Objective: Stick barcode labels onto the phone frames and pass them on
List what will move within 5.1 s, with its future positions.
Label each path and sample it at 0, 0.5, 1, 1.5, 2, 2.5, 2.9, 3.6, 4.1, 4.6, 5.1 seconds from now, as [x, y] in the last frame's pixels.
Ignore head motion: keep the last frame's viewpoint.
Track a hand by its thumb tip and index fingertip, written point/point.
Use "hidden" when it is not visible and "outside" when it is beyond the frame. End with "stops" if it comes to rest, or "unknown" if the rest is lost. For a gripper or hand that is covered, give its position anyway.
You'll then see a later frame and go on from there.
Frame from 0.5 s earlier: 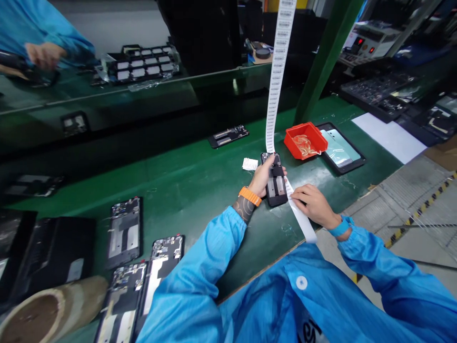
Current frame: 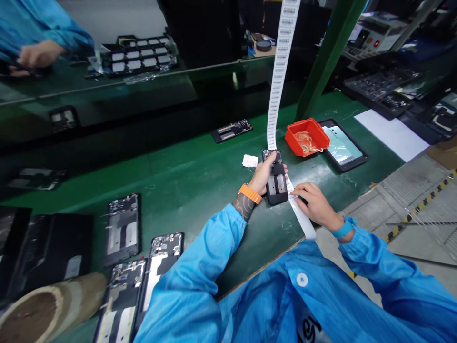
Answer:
right hand: [295, 198]/[290, 196] [294, 197]/[286, 193] [293, 199]/[287, 199] [294, 196]/[292, 195] [294, 195]/[291, 194] [295, 196]/[290, 196] [294, 196]/[290, 196] [296, 198]/[292, 197] [295, 197]/[292, 197] [294, 193]/[294, 198] [299, 185]/[299, 189]

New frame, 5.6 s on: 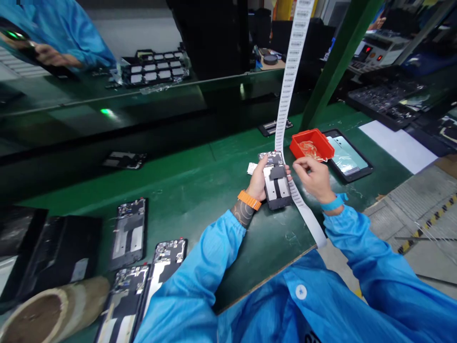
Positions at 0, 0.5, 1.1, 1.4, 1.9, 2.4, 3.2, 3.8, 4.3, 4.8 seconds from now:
black phone frame with screen: [276, 180] [271, 177] [270, 177] [267, 172] [263, 167] [273, 173] [267, 177] [270, 180] [269, 175] [270, 181]
small barcode sticker: hidden [284, 166] [287, 172] [284, 167] [272, 179] [279, 174] [279, 176] [281, 172] hidden hidden
left hand: [267, 156]/[285, 164] [256, 151]/[278, 155] [263, 150]/[281, 159] [243, 149]/[272, 154] [237, 146]/[267, 144] [251, 150]/[278, 150] [250, 151]/[277, 154] [251, 154]/[275, 152] stops
right hand: [296, 168]/[294, 171] [290, 165]/[288, 165] [289, 165]/[291, 170] [284, 165]/[288, 170] [274, 175]/[276, 179] [283, 171]/[285, 176] [284, 178]/[284, 181] [284, 174]/[284, 173] [281, 176]/[281, 159] [277, 179]/[279, 156]

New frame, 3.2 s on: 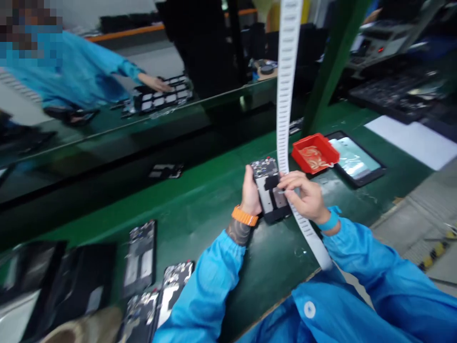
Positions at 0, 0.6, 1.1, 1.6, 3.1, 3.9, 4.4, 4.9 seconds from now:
black phone frame with screen: [271, 190] [274, 192] [274, 187] [274, 194] [276, 193] [280, 197] [273, 180] [254, 183]
small barcode sticker: [281, 190] [284, 185] hidden hidden hidden hidden hidden [273, 205]
left hand: [252, 165]/[279, 165] [253, 168]/[278, 163] [251, 169]/[278, 165] [252, 169]/[279, 165] [256, 169]/[284, 169] [266, 170]/[287, 171] unknown
right hand: [287, 192]/[288, 194] [287, 186]/[287, 186] [284, 189]/[283, 171] [282, 191]/[281, 167] [278, 193]/[283, 163] [282, 183]/[290, 160] [280, 185]/[288, 163] [272, 198]/[277, 200]

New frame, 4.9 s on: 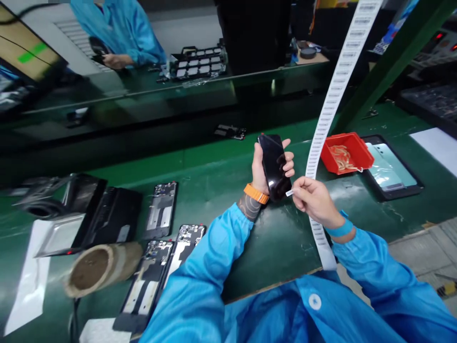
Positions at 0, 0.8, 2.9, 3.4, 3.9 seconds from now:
black phone frame with screen: [274, 167] [274, 161] hidden hidden [309, 196]
black phone frame with silver plates: [230, 132] [230, 132] [230, 132] [249, 97] [201, 194]
left hand: [254, 139]/[289, 139] [256, 138]/[285, 133] [230, 90]/[220, 92] [253, 130]/[255, 113] [227, 179]/[214, 159]
right hand: [291, 185]/[294, 189] [283, 190]/[286, 195] unknown

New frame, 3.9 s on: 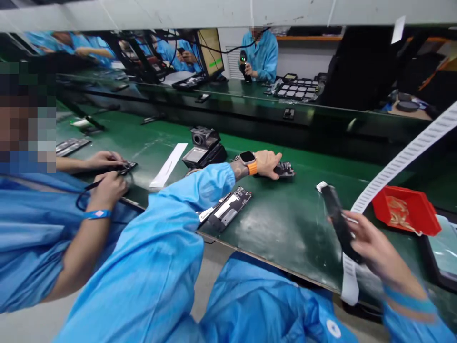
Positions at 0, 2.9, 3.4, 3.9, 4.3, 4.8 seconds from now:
black phone frame with screen: [341, 224] [301, 188] [303, 188] stops
black phone frame with silver plates: [280, 171] [267, 173] stops
long white barcode label strip: [393, 167] [393, 167] [393, 167] [393, 167] [398, 163] [400, 159]

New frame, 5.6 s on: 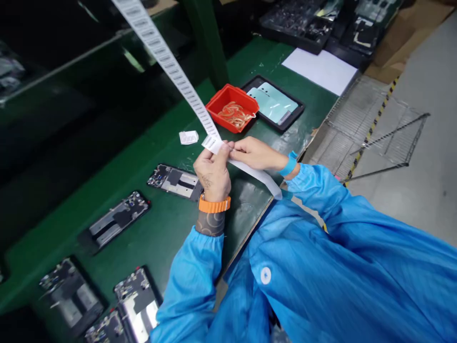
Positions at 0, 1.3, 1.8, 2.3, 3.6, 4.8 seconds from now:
black phone frame with screen: [176, 182] [176, 182] [176, 182] [176, 182] [176, 182] [147, 176]
long white barcode label strip: [175, 74] [187, 91] [164, 61] [139, 49] [125, 37] [103, 55]
left hand: [230, 143]/[226, 141] [249, 150]/[246, 149] [249, 151]/[244, 151] [243, 152]/[243, 151] [236, 158]/[228, 144] [104, 187]/[162, 158]

